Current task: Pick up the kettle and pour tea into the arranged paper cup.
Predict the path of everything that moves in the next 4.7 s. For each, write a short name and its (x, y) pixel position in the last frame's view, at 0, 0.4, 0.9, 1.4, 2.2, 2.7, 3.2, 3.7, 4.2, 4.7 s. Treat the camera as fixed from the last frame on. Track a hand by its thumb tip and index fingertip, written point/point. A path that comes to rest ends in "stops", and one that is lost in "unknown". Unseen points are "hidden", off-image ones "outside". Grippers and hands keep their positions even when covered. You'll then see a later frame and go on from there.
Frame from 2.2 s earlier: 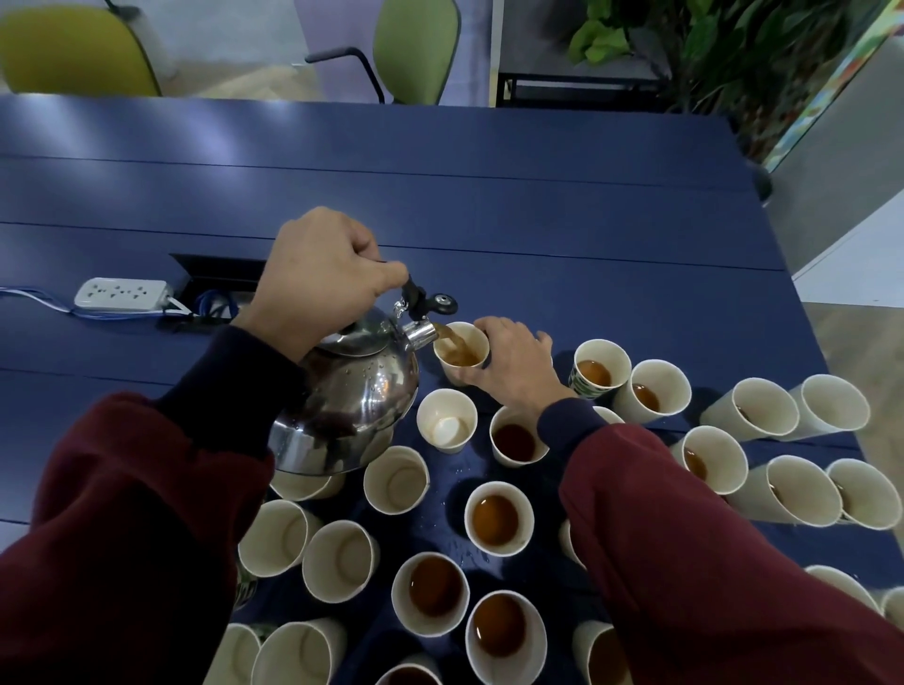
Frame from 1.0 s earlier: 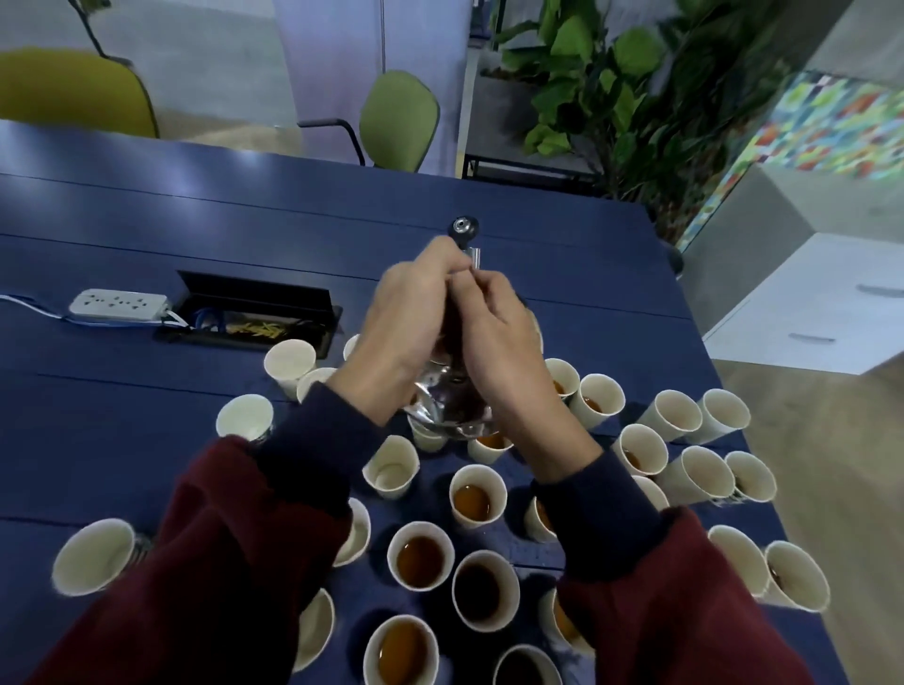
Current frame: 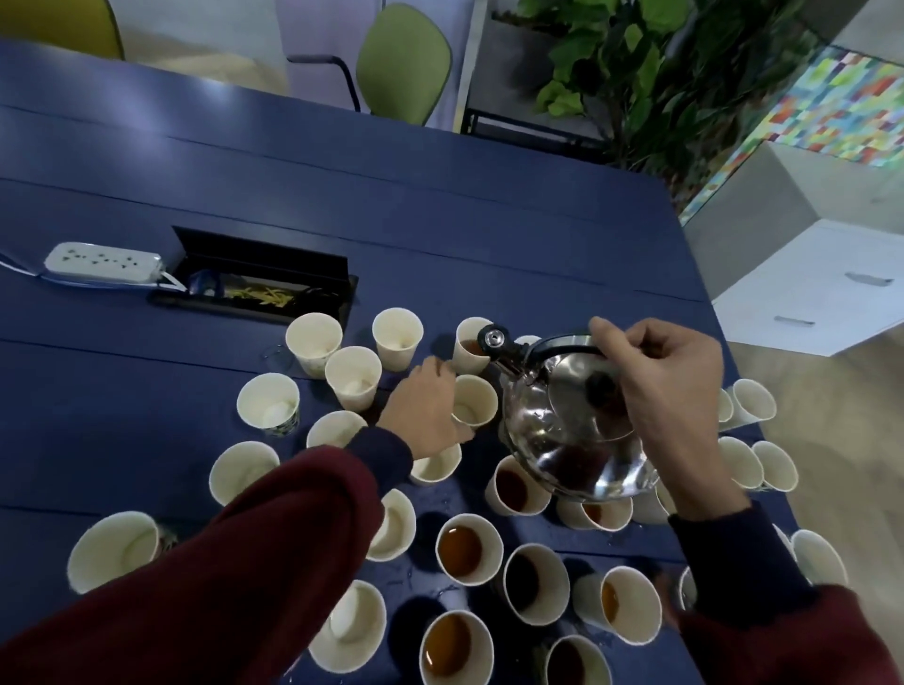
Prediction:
stainless steel kettle: (576, 421) (585, 413) (580, 421) (585, 423) (574, 419) (567, 498) (563, 541) (565, 547) (563, 547) (552, 538)
left hand: (473, 433)/(452, 384) (477, 417)/(460, 379) (475, 417)/(459, 377) (477, 415)/(464, 373) (479, 418)/(443, 355) (441, 476)/(433, 424) (458, 499)/(434, 438) (461, 495)/(437, 441) (460, 494)/(437, 441) (459, 492)/(435, 432)
right hand: (597, 316)/(615, 370) (584, 317)/(604, 358) (563, 324)/(584, 366) (569, 324)/(591, 364) (590, 315)/(611, 366) (584, 377)/(594, 428) (550, 423)/(561, 472) (548, 428)/(556, 470) (543, 428)/(557, 475) (567, 419)/(587, 480)

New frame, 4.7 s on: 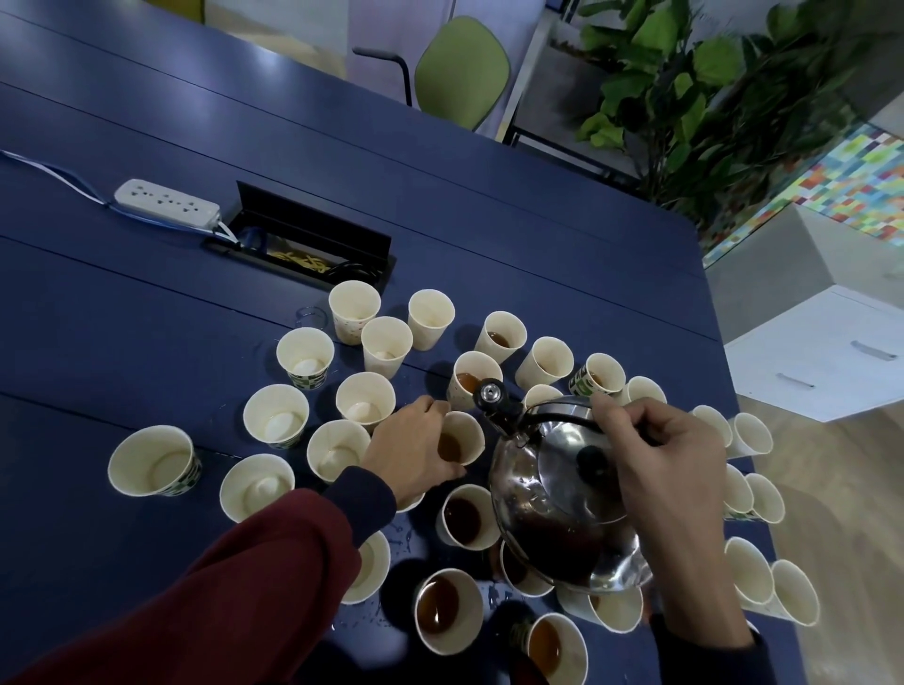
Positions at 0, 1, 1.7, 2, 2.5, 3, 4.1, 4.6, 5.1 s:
stainless steel kettle: (568, 494) outside outside outside outside outside outside (527, 582) (518, 592)
left hand: (471, 463)/(455, 405) (381, 582)/(353, 519) (391, 617)/(366, 551) (392, 635)/(374, 542) (382, 640)/(371, 551) (389, 631)/(377, 545) (383, 527)/(370, 468) (415, 511)/(388, 453) (404, 536)/(377, 464)
right hand: (596, 393)/(607, 448) (607, 582)/(615, 652) (475, 621)/(488, 665) (485, 640)/(493, 657) (478, 649)/(494, 674) (485, 673)/outside (573, 546)/(578, 632) (521, 455)/(531, 496) (489, 464)/(502, 501)

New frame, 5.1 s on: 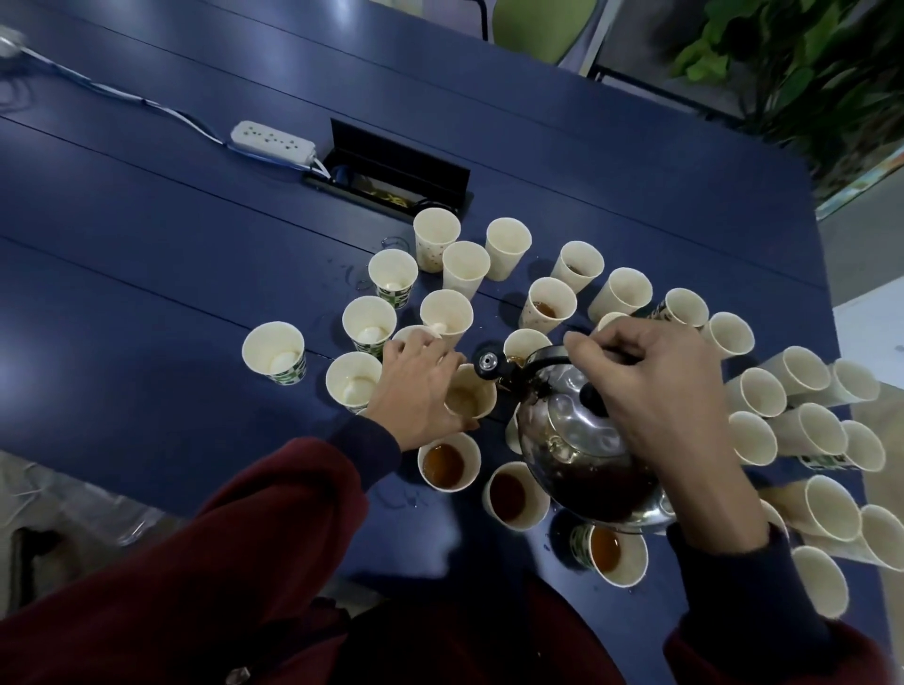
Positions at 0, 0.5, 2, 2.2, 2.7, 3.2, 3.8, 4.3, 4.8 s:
stainless steel kettle: (593, 441) (598, 438) (551, 312) (546, 313) (550, 313) (548, 307) (562, 247) (563, 237) (569, 241)
left hand: (480, 427)/(456, 366) (485, 416)/(467, 357) (458, 331)/(438, 296) (457, 328)/(440, 299) (459, 327)/(441, 298) (457, 326)/(441, 292) (487, 273)/(455, 231) (484, 278)/(464, 234) (482, 292)/(468, 245)
right hand: (572, 329)/(582, 366) (577, 331)/(591, 373) (535, 213)/(545, 251) (526, 219)/(537, 252) (520, 222)/(530, 251) (520, 218)/(533, 248) (578, 153)/(581, 199) (556, 141)/(561, 180) (549, 149)/(557, 184)

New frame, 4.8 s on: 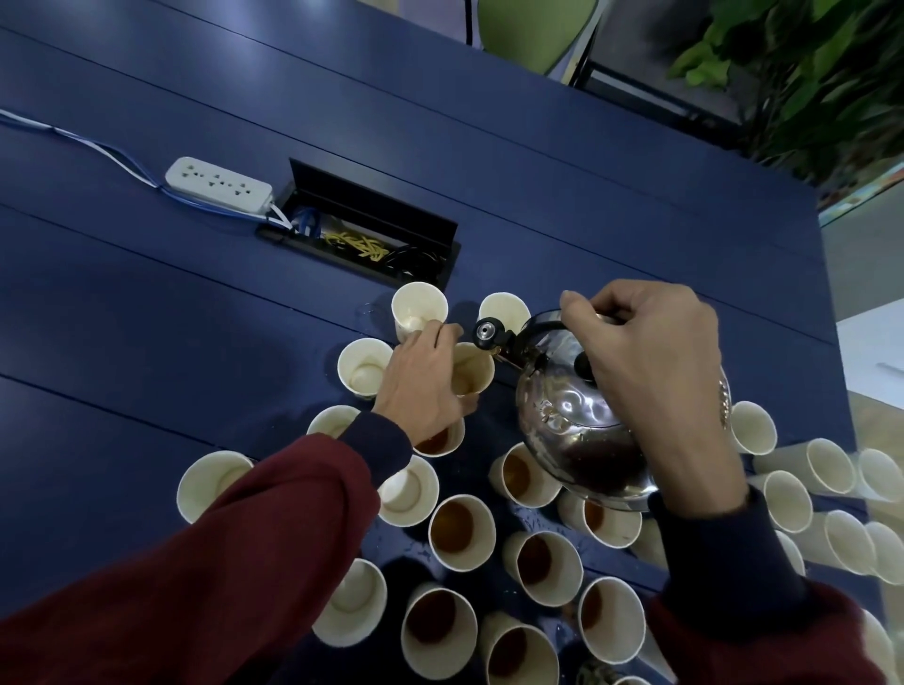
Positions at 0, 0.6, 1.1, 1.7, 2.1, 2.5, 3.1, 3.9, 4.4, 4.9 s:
stainless steel kettle: (596, 414) (587, 414) (623, 361) (634, 361) (632, 362) (630, 366) (587, 342) (512, 333) (509, 330) (516, 336)
left hand: (476, 398)/(458, 339) (481, 397)/(456, 339) (511, 341)/(481, 289) (519, 337)/(493, 299) (518, 338)/(493, 301) (517, 337)/(494, 298) (455, 319)/(433, 283) (434, 344)/(416, 286) stops
right hand: (570, 285)/(580, 331) (585, 287)/(591, 342) (655, 237)/(658, 304) (626, 241)/(631, 288) (624, 239)/(627, 286) (620, 242)/(623, 288) (634, 222)/(622, 282) (500, 213)/(508, 263) (491, 215)/(497, 259) (503, 213)/(509, 262)

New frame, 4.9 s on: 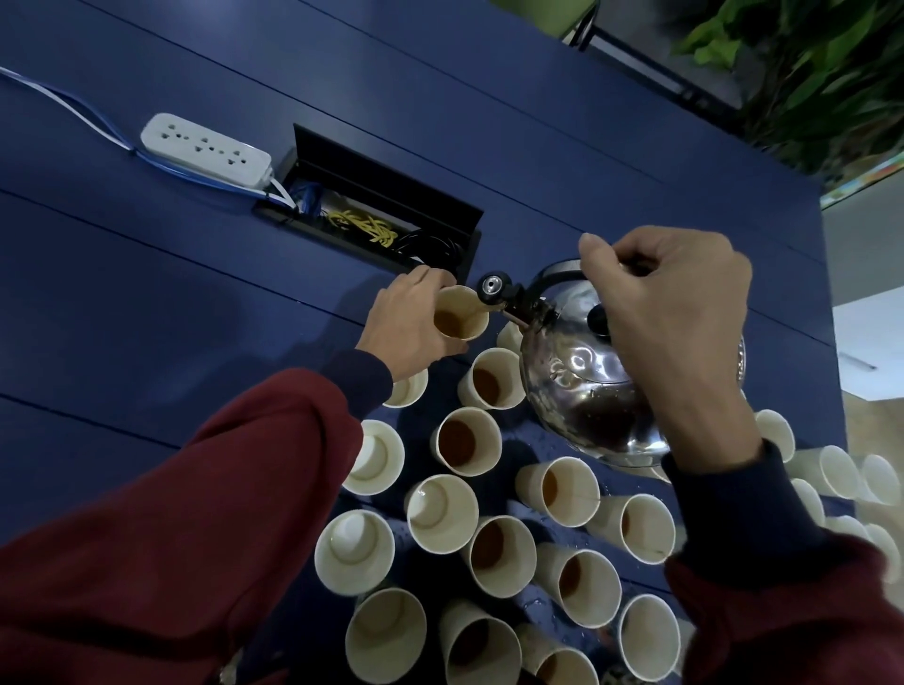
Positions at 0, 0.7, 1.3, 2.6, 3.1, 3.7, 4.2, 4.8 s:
stainless steel kettle: (600, 367) (564, 433) (537, 481) (518, 503) (526, 651) outside (519, 675) (520, 682)
left hand: (470, 348)/(452, 288) (428, 413)/(388, 342) (418, 408)/(383, 343) (408, 418)/(354, 354) (397, 488)/(355, 416) (395, 494)/(354, 418) (396, 488)/(358, 419) (395, 488)/(359, 423)
right hand: (597, 227)/(594, 282) (612, 288)/(607, 359) (504, 331)/(508, 378) (559, 338)/(552, 412) (572, 470)/(569, 558) (472, 482)/(483, 573) (467, 470)/(488, 566) (464, 470)/(480, 566)

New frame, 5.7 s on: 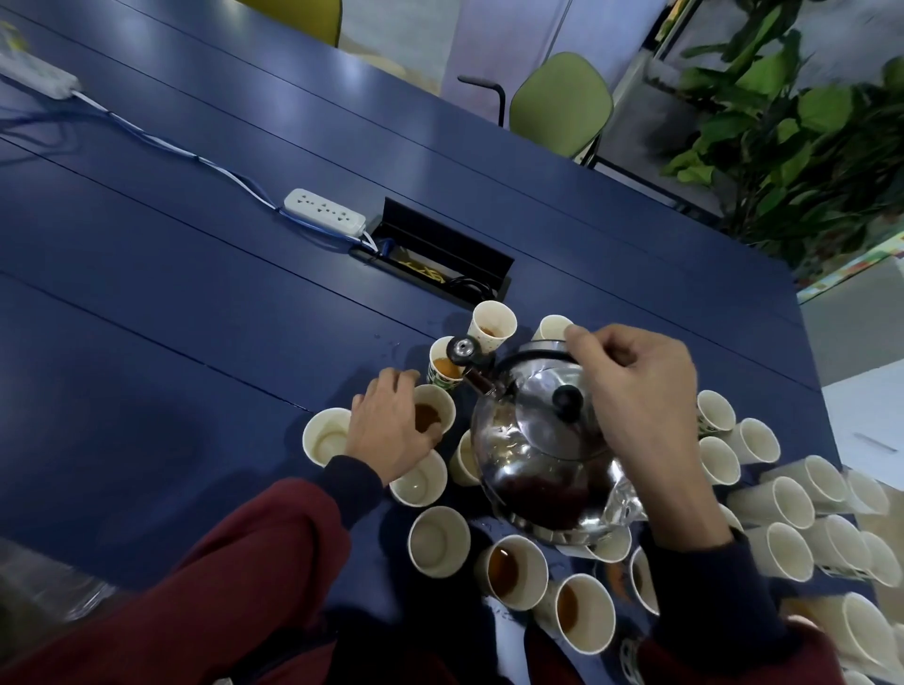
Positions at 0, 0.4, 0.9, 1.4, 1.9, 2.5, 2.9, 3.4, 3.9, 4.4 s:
stainless steel kettle: (551, 443) (623, 477) (647, 517) (643, 515) (648, 517) (652, 508) (638, 514) (604, 517) (575, 517) (556, 515)
left hand: (440, 422)/(416, 373) (489, 470)/(474, 418) (498, 481)/(481, 423) (499, 484)/(470, 430) (502, 480)/(472, 434) (503, 481)/(475, 434) (500, 483)/(468, 430) (446, 485)/(414, 438) (436, 504)/(406, 450) (422, 494)/(405, 452)
right hand: (575, 324)/(582, 375) (644, 358)/(649, 411) (615, 401)/(623, 435) (587, 406)/(600, 437) (583, 408)/(591, 430) (587, 403)/(596, 429) (611, 400)/(627, 438) (586, 398)/(596, 440) (508, 413)/(521, 445) (484, 416)/(503, 449)

